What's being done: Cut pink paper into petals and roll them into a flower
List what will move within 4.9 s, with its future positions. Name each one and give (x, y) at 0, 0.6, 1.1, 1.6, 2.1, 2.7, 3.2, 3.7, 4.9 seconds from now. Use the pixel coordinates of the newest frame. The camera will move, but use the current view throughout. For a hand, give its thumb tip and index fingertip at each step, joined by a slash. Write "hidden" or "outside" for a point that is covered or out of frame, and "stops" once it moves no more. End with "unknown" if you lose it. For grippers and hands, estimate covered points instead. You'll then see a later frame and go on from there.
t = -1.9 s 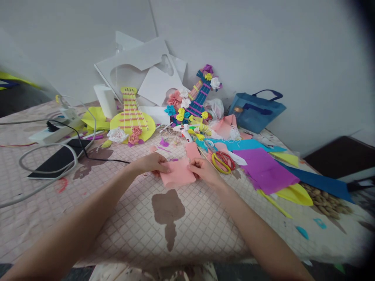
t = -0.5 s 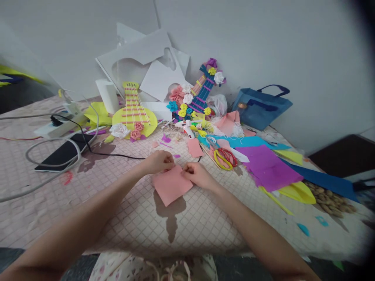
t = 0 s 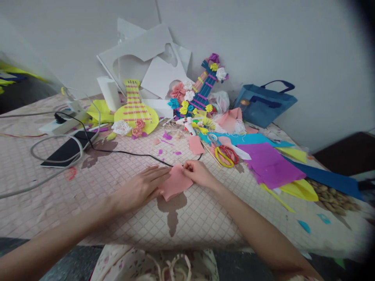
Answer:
pink paper sheet: (175, 183) (174, 183) (174, 183) (174, 183) (173, 181) (170, 165) (171, 164) (175, 157) (177, 149)
left hand: (165, 190)/(174, 176) (143, 222)/(162, 202) (150, 224)/(168, 198) (148, 220)/(160, 190) (176, 167)/(175, 163) (175, 153)/(170, 158) (174, 152)/(172, 157) (175, 145)/(173, 149) (173, 145)/(173, 144)
right hand: (184, 172)/(186, 174) (184, 172)/(186, 173) (184, 172)/(185, 173) (184, 172)/(185, 173) (181, 168)/(186, 169) (183, 161)/(187, 164) (183, 160)/(187, 165) (184, 159)/(186, 162) (187, 156)/(191, 161)

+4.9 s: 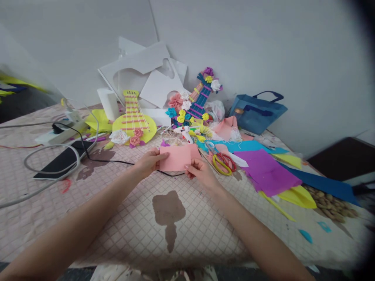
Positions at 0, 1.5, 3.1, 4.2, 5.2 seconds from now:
pink paper sheet: (175, 158) (176, 159) (167, 148) (175, 159) (174, 163)
scissors with red and yellow handles: (220, 159) (220, 159) (220, 151) (199, 159) (202, 157)
left hand: (171, 155)/(171, 152) (170, 155)/(171, 155) (162, 146)/(163, 145) (174, 157)/(174, 156) (173, 160)/(171, 160)
right hand: (185, 166)/(189, 170) (188, 162)/(192, 167) (220, 154)/(223, 154) (187, 163)/(193, 162) (190, 160)/(196, 160)

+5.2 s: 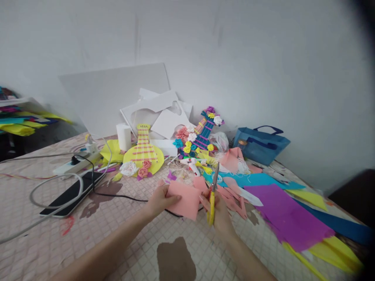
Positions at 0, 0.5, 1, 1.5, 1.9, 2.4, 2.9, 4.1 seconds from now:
pink paper sheet: (183, 201) (184, 201) (171, 183) (183, 205) (169, 182) (167, 177) (166, 176) (173, 177)
scissors with red and yellow handles: (213, 195) (209, 199) (208, 206) (212, 204) (203, 213) (190, 232) (190, 232) (194, 227)
left hand: (182, 197)/(179, 196) (183, 195)/(179, 197) (167, 175)/(168, 177) (183, 192)/(182, 198) (165, 175)/(166, 175) (161, 173)/(164, 171) (161, 172)/(163, 170) (169, 180)/(171, 176)
right hand: (200, 198)/(206, 197) (195, 203)/(203, 201) (205, 200)/(196, 206) (196, 205)/(202, 208) (203, 206)/(187, 216) (198, 217)/(173, 252) (197, 218)/(172, 254) (202, 213)/(178, 242)

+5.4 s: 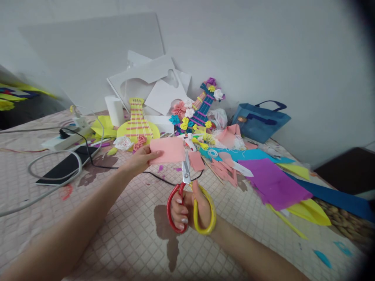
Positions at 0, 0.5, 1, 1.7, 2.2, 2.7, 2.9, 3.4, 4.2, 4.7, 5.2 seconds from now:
pink paper sheet: (167, 150) (166, 150) (168, 152) (168, 155) (168, 155) (167, 154) (167, 155) (167, 156) (166, 156) (169, 159) (168, 159)

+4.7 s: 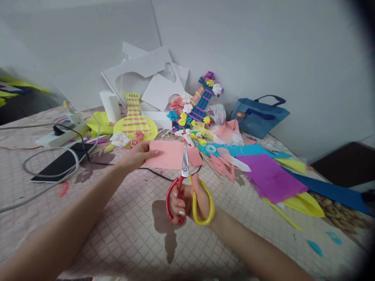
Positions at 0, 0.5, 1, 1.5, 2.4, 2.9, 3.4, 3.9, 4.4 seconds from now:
pink paper sheet: (166, 155) (165, 155) (167, 155) (167, 158) (165, 157) (165, 162) (170, 178) (181, 173) (187, 165)
scissors with red and yellow handles: (187, 181) (187, 181) (188, 180) (189, 180) (193, 175) (223, 162) (227, 165) stops
left hand: (161, 153)/(163, 148) (160, 154)/(163, 147) (163, 156)/(165, 151) (164, 156)/(166, 152) (161, 155)/(164, 149) (164, 157)/(166, 155) (171, 170)/(174, 168) (175, 164)/(172, 167) (163, 154)/(159, 150)
right hand: (197, 172)/(178, 196) (195, 173)/(180, 197) (196, 172)/(178, 194) (197, 171)/(179, 194) (201, 168)/(186, 187) (219, 162)/(225, 160) (200, 164)/(198, 159) (186, 169)/(190, 175) (192, 165)/(195, 172)

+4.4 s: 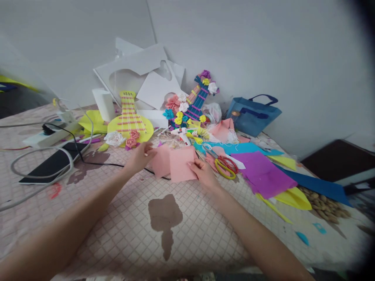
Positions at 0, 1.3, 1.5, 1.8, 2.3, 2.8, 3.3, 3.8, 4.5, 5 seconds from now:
pink paper sheet: (183, 164) (175, 173) (175, 172) (177, 177) (177, 178) (178, 182) (178, 182) (177, 180) (175, 188) (174, 189)
pink paper piece: (161, 162) (144, 164) stops
left hand: (159, 153)/(155, 149) (175, 166)/(173, 168) (175, 169)/(171, 170) (177, 172)/(174, 170) (176, 169)/(171, 172) (178, 170)/(172, 175) (179, 174)/(173, 176) (181, 177)/(177, 177) (181, 179)/(175, 181) (180, 179)/(175, 182)
right hand: (188, 163)/(191, 170) (186, 169)/(183, 169) (191, 163)/(185, 163) (181, 171)/(182, 172) (181, 170)/(181, 172) (180, 172)/(183, 176) (180, 176)/(183, 178) (181, 173)/(181, 174) (181, 174)/(182, 176) (181, 173)/(182, 177)

